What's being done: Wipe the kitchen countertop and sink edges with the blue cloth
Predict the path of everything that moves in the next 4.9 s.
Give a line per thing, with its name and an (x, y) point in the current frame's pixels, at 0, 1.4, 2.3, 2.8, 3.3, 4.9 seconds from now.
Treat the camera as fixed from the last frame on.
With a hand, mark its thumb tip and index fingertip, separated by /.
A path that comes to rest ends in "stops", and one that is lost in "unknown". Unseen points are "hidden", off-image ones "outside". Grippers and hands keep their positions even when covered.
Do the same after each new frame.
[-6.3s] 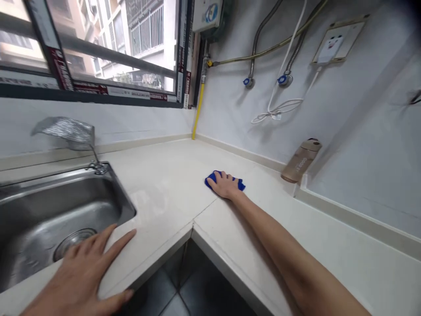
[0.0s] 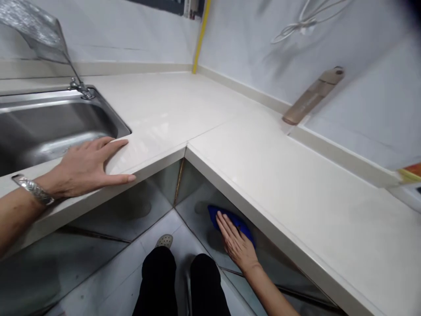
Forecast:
blue cloth: (230, 225) (284, 301) (232, 220) (252, 249) (273, 267) (183, 193)
right hand: (229, 237)/(218, 219) outside/(267, 292) (229, 231)/(222, 213) (257, 263)/(240, 244) (274, 284)/(264, 264) (181, 203)/(174, 191)

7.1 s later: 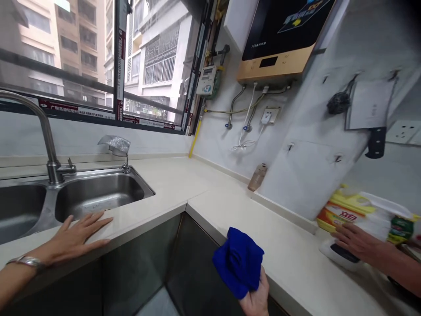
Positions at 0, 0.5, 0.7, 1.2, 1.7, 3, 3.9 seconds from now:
blue cloth: (239, 262) (253, 216) (239, 215) (227, 218) (166, 204) (113, 220) hidden
right hand: (257, 259)/(233, 246) (261, 214)/(257, 210) (235, 226)/(239, 211) (216, 216)/(222, 207) (152, 209)/(159, 196) (205, 224)/(202, 214) (204, 230)/(201, 215)

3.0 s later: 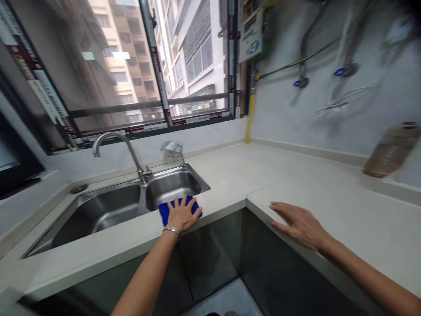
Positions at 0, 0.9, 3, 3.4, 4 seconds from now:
blue cloth: (178, 211) hidden (81, 260) (161, 233) (188, 220)

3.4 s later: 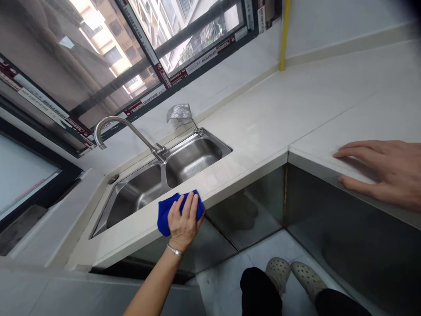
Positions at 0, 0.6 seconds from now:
blue cloth: (179, 212) (207, 194)
left hand: (201, 212)/(197, 196) (223, 201)/(229, 181)

